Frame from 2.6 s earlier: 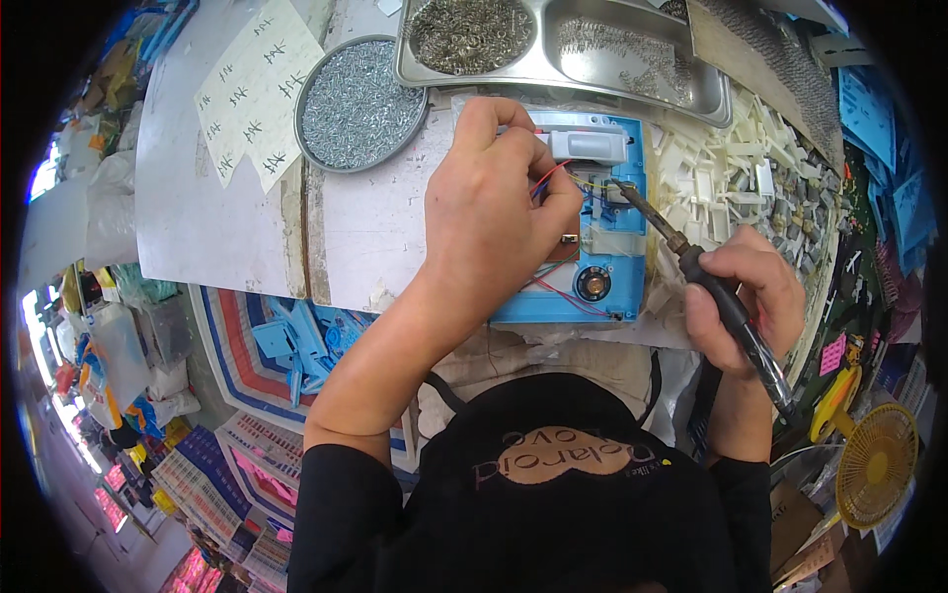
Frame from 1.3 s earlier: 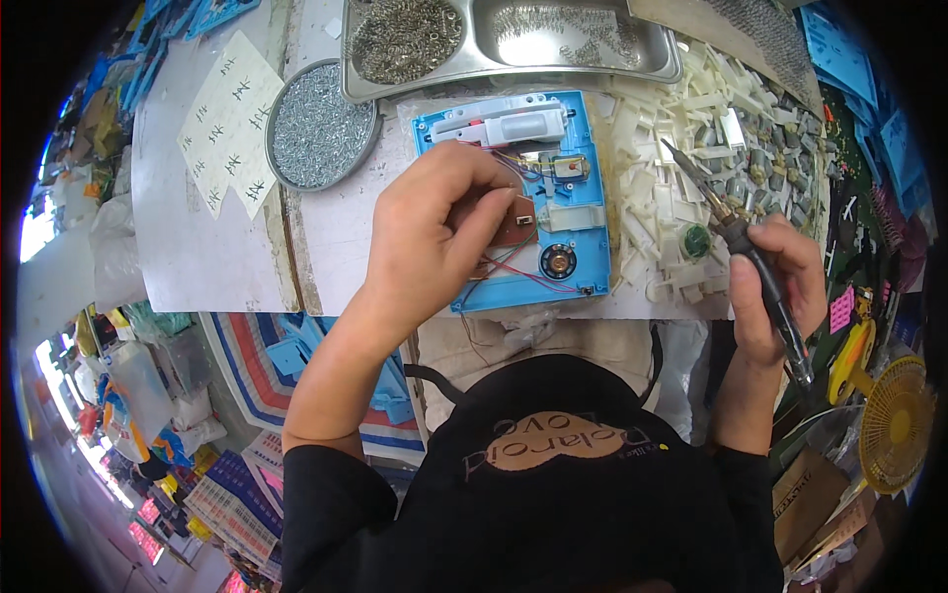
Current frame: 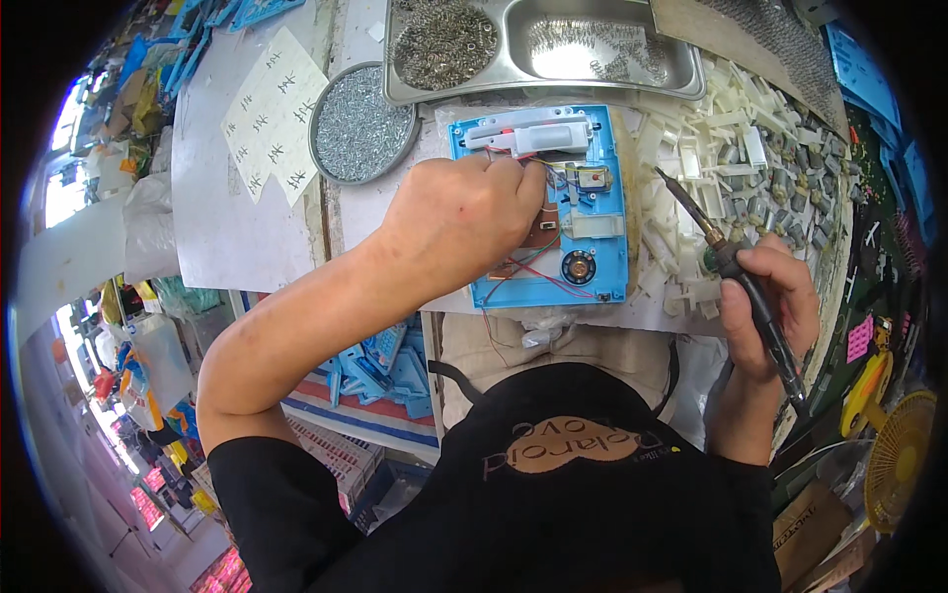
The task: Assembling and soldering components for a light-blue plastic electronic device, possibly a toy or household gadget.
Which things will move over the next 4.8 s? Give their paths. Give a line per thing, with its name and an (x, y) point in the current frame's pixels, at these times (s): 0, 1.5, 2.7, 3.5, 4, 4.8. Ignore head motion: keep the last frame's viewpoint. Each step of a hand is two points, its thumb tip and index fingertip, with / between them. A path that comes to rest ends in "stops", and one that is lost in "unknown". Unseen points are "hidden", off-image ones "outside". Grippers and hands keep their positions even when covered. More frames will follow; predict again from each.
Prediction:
black soldering iron: (741, 276) (758, 287) (746, 296) (755, 294) (764, 300) (764, 296)
left hand: (512, 205)/(536, 174) (526, 213)/(537, 174) (561, 229)/(570, 217) (562, 218)/(579, 203) (552, 217)/(571, 201) (569, 238)/(582, 228)
right hand: (719, 286)/(746, 250) (742, 292)/(767, 260) (729, 297)/(753, 265) (735, 295)/(760, 265) (744, 302)/(771, 273) (746, 300)/(773, 267)

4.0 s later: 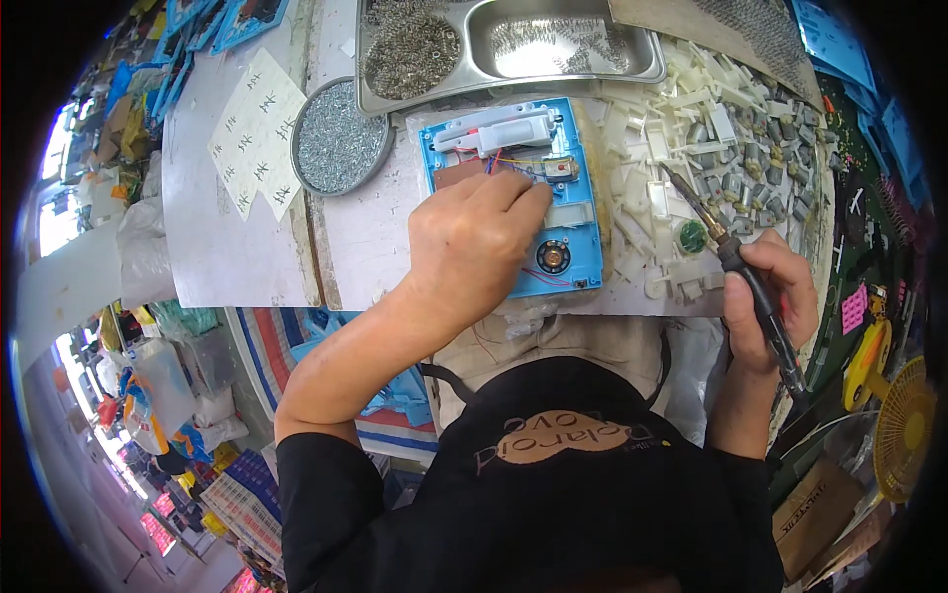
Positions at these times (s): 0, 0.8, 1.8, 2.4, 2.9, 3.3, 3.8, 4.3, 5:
black soldering iron: (744, 273) (743, 268) (668, 290) (667, 290) (699, 278) (712, 273) (674, 296) (672, 291) (752, 299)
left hand: (525, 211)/(541, 194) (543, 230)/(554, 219) (526, 244)/(539, 230) (529, 244)/(539, 231) (536, 237)/(544, 220) (540, 244)/(548, 231) (531, 250)/(544, 238) stops
right hand: (723, 276)/(748, 245) (725, 275)/(749, 238) (646, 294)/(653, 268) (644, 298)/(650, 268) (687, 289)/(699, 254) (699, 280)/(709, 248) (654, 305)/(665, 274) (643, 296)/(651, 266) (743, 297)/(753, 265)

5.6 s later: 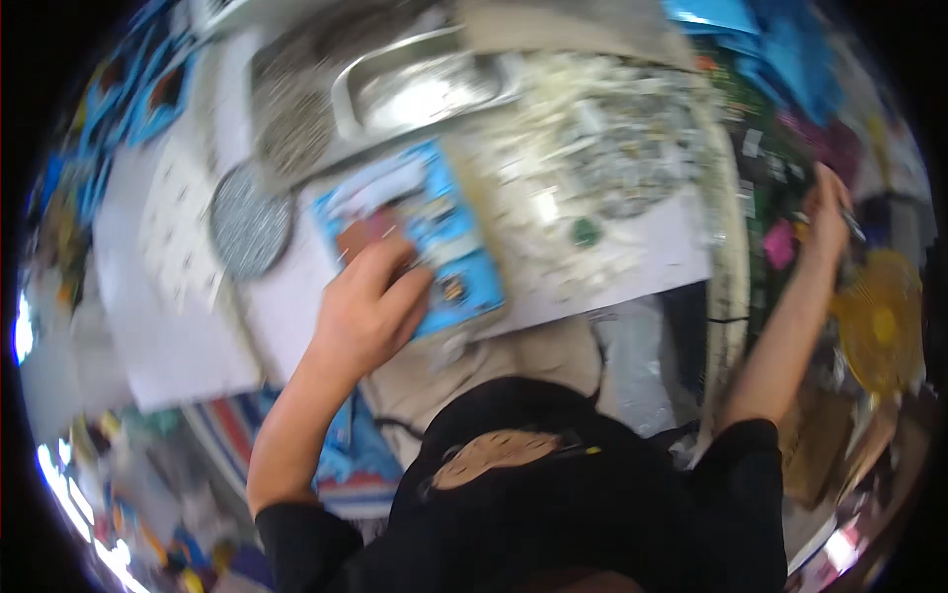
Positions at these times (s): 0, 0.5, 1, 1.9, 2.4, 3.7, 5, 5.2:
small round speaker: (452, 288) (452, 288) (452, 291) (451, 253) (451, 287) stops
left hand: (416, 291)/(425, 271) (402, 301)/(406, 278) (408, 294)/(409, 278) (432, 269)/(433, 243) (423, 290)/(432, 268) (419, 257)/(433, 216) (421, 196)/(424, 173) (422, 186)/(430, 154)
right hand: (819, 166)/(817, 169) (529, 261)/(527, 251) (460, 304)/(479, 286) (467, 258)/(482, 243) (479, 295)/(473, 282) (460, 198)/(479, 196) unknown

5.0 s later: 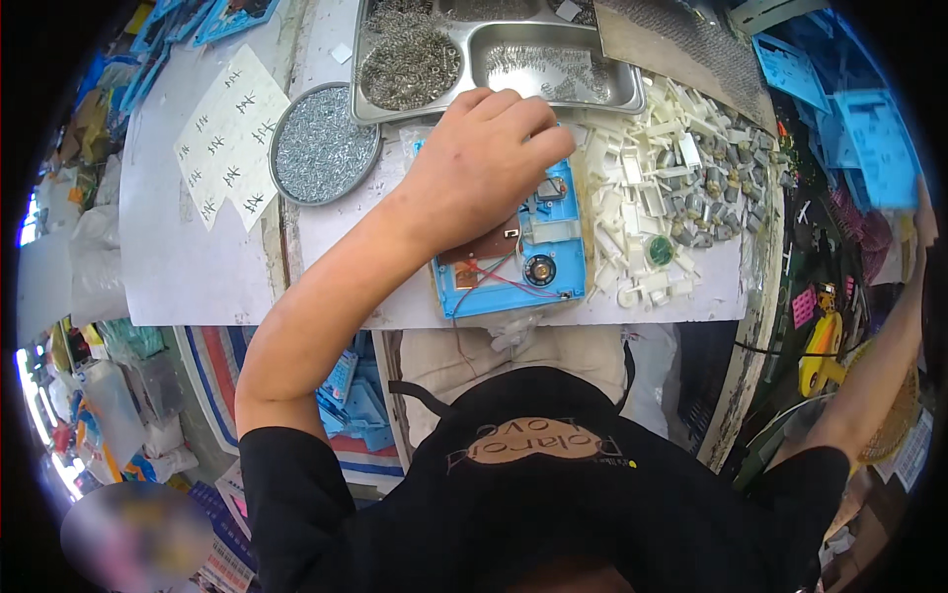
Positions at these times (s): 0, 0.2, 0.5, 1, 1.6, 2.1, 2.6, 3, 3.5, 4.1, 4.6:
light-blue plastic back cover: hidden (863, 214) (651, 130) (530, 199) (500, 214) (503, 214) (513, 212) (508, 224) stops
left hand: (533, 171)/(550, 151) (538, 163)/(563, 136) (525, 181)/(548, 122) (494, 229)/(441, 157) (463, 247)/(424, 187) (469, 287)/(433, 211) (401, 252)/(390, 202) (335, 159)/(327, 160) (360, 182)/(353, 187) (447, 168)/(418, 183) (445, 174)/(418, 189)

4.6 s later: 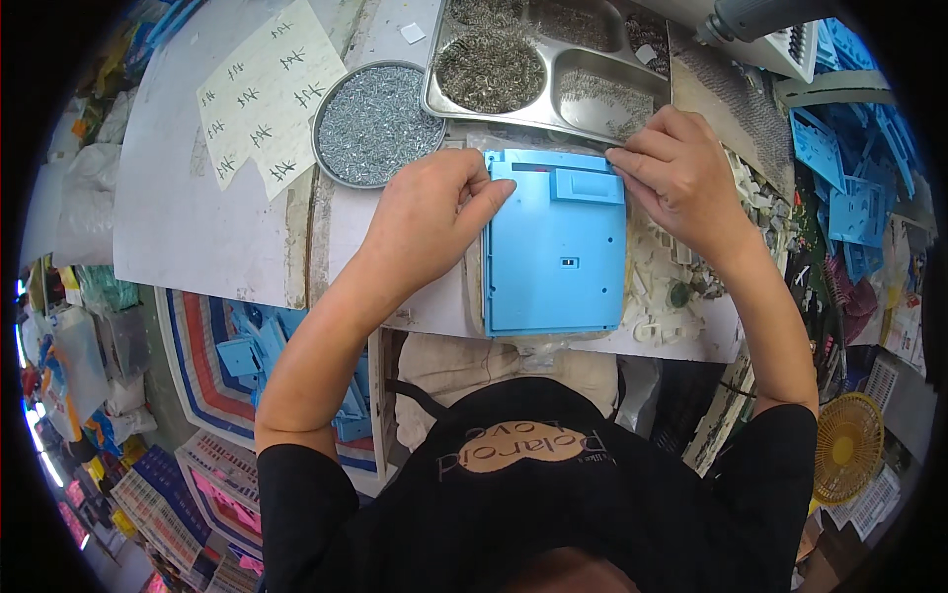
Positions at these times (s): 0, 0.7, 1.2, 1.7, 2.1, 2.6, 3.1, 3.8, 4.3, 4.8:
gray electric screwdriver: (761, 15) (761, 15) (761, 15) (761, 15) (761, 15) hidden hidden (738, 41) (809, 358) (808, 367)
left hand: (505, 186)/(470, 194) (364, 135)/(353, 133) (377, 127)/(358, 132) (419, 190)/(402, 200) (564, 243)/(568, 231) (583, 246)/(595, 223) (377, 144)/(365, 143) (390, 123)/(386, 119) (566, 299)/(565, 291) (587, 338)/(591, 329)
right hand: (627, 175)/(621, 159) (381, 110)/(389, 102) (441, 120)/(446, 113) (514, 180)/(516, 174) (654, 210)/(645, 196) (611, 293)/(617, 272) (597, 299)/(600, 273) unknown

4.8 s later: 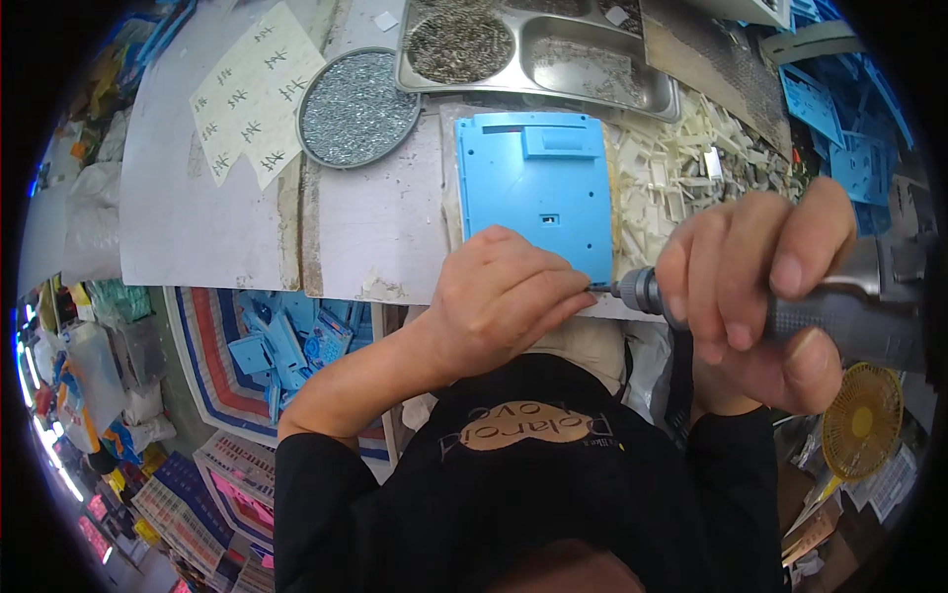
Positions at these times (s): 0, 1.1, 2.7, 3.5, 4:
gray electric screwdriver: (815, 304) (753, 352) (730, 172) (591, 8) (605, 34)
left hand: (576, 297)/(578, 285) (545, 248)/(534, 241) (515, 241)/(503, 227) (374, 110)/(360, 113) (389, 105)/(363, 118)
right hand: (812, 395)/(797, 269) (612, 313)/(647, 293) (681, 214)/(629, 142) (443, 36)/(482, 51) (427, 76)/(470, 83)

